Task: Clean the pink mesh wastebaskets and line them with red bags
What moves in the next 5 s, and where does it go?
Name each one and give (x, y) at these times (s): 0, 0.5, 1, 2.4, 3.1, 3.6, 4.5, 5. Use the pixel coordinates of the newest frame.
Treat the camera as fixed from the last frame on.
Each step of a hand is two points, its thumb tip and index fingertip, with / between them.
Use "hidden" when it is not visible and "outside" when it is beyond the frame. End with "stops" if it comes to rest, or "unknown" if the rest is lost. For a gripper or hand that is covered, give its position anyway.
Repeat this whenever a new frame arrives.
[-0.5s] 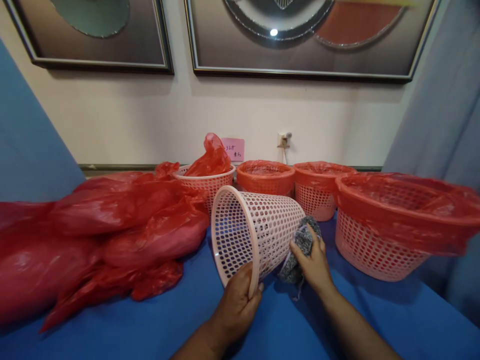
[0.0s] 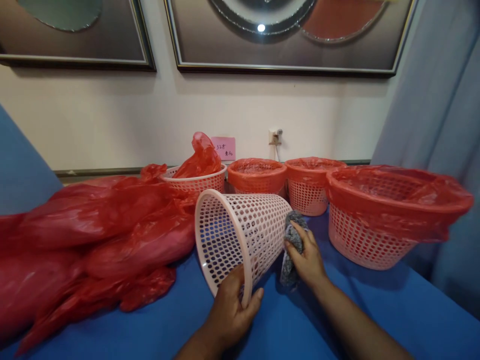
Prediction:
pink mesh wastebasket: (242, 238) (245, 238) (259, 231) (257, 228) (253, 234) stops
gray speckled cleaning cloth: (293, 247) (284, 250) (268, 277) (269, 267) (289, 243) (308, 240) (302, 242) (310, 248)
left hand: (259, 291)/(262, 263) (258, 294)/(268, 262) (271, 299)/(275, 273) (262, 289)/(273, 272) (261, 290)/(270, 268) (258, 292)/(274, 264) (262, 284)/(267, 264) (262, 285)/(270, 265)
right hand: (288, 244)/(289, 225) (288, 263)/(280, 238) (274, 314)/(257, 280) (278, 291)/(265, 258) (291, 256)/(296, 225) (305, 233)/(305, 216) (300, 242)/(297, 220) (304, 233)/(303, 219)

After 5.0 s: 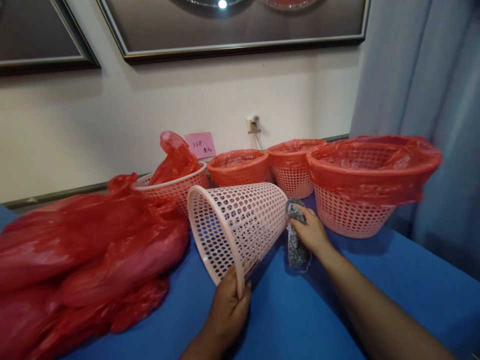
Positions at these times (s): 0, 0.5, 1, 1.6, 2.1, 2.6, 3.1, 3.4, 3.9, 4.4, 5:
pink mesh wastebasket: (235, 231) (237, 227) (232, 232) (235, 231) (236, 229) (238, 225) (239, 221) (241, 225) (250, 221) (239, 223) (242, 226)
gray speckled cleaning cloth: (297, 233) (254, 268) (266, 237) (270, 235) (289, 229) (260, 247) (252, 261) (301, 222) (248, 264) (263, 239) (274, 227)
left hand: (251, 280)/(258, 259) (247, 284)/(247, 260) (253, 290)/(255, 260) (257, 290)/(267, 266) (242, 279)/(247, 257) (250, 280)/(258, 261) (251, 282)/(262, 262) (243, 287)/(257, 256) (246, 280)/(247, 268) (252, 284)/(262, 266) (250, 287)/(266, 262)
right hand: (290, 220)/(288, 205) (272, 289)/(246, 269) (276, 257)/(265, 228) (277, 254)/(267, 225) (285, 229)/(281, 210) (272, 265)/(260, 235) (267, 279)/(249, 250) (295, 215)/(295, 199) (266, 287)/(244, 265) (273, 261)/(260, 232) (280, 245)/(271, 218)

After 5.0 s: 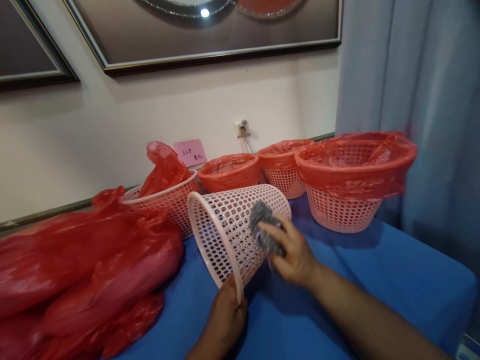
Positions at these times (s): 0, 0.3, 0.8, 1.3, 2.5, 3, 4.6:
pink mesh wastebasket: (236, 232) (239, 227) (231, 233) (231, 236) (229, 240) (229, 241) (234, 229)
gray speckled cleaning cloth: (266, 231) (245, 270) (268, 232) (285, 225) (284, 227) (265, 224) (245, 264)
left hand: (247, 294)/(262, 267) (242, 286)/(244, 272) (248, 293)/(256, 270) (253, 296)/(258, 266) (246, 300)/(239, 268) (249, 297)/(251, 266) (254, 294)/(257, 277)
right hand: (274, 248)/(263, 223) (262, 295)/(236, 277) (274, 246)/(264, 221) (282, 225)/(278, 206) (287, 227)/(292, 203) (260, 250)/(265, 216) (264, 299)/(236, 283)

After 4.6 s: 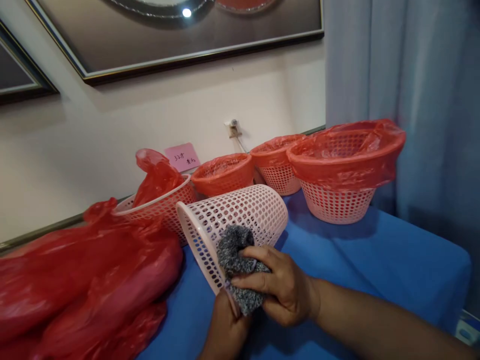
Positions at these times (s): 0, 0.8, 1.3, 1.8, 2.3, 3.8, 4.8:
gray speckled cleaning cloth: (241, 268) (266, 225) (243, 270) (290, 219) (256, 231) (271, 225) (241, 269)
left hand: (254, 297)/(257, 279) (246, 292)/(252, 278) (255, 297)/(257, 284) (238, 290)/(240, 275) (241, 290)/(242, 277) (244, 295)/(248, 274) (247, 298)/(251, 278)
right hand: (263, 302)/(232, 288) (276, 239)/(262, 221) (263, 302)/(236, 292) (286, 214)/(279, 201) (272, 253)/(255, 234) (274, 235)/(263, 219) (264, 294)/(236, 277)

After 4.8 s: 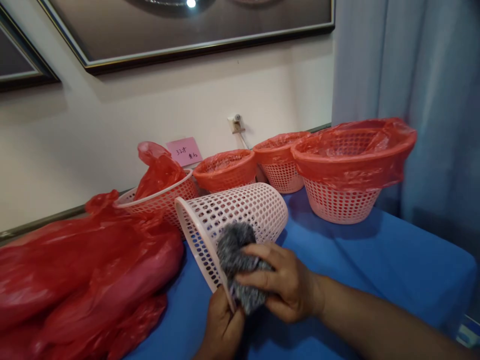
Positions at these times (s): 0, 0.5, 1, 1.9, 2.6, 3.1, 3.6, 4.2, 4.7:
gray speckled cleaning cloth: (242, 265) (290, 219) (242, 268) (287, 219) (289, 218) (249, 248) (247, 261) (281, 220) (276, 229)
left hand: (247, 294)/(252, 274) (245, 292)/(248, 271) (243, 288)/(247, 281) (249, 287)/(254, 268) (244, 283)/(248, 268) (249, 285)/(254, 269) (260, 291)/(265, 283) (242, 280)/(245, 266) (230, 275)/(237, 262)
right hand: (265, 290)/(238, 273) (285, 212)/(280, 200) (266, 295)/(239, 283) (283, 216)/(277, 203) (285, 215)/(279, 201) (270, 269)/(248, 251) (269, 285)/(243, 269) (279, 223)/(272, 207) (276, 232)/(267, 217)

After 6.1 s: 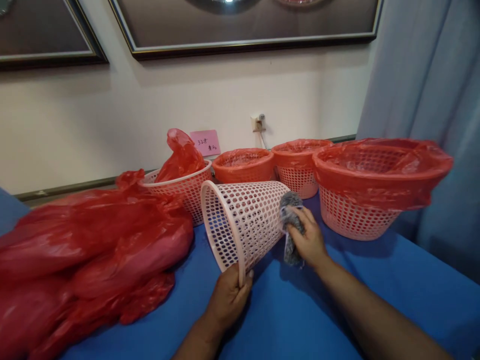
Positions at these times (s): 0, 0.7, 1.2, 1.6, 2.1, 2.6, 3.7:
gray speckled cleaning cloth: (293, 226) (292, 228) (247, 243) (280, 226) (281, 223) (256, 252) (249, 242)
right hand: (289, 229)/(285, 212) (291, 230)/(286, 214) (262, 267)/(245, 244) (282, 236)/(276, 215) (286, 235)/(276, 215) (273, 279)/(252, 257) (263, 265)/(248, 234)

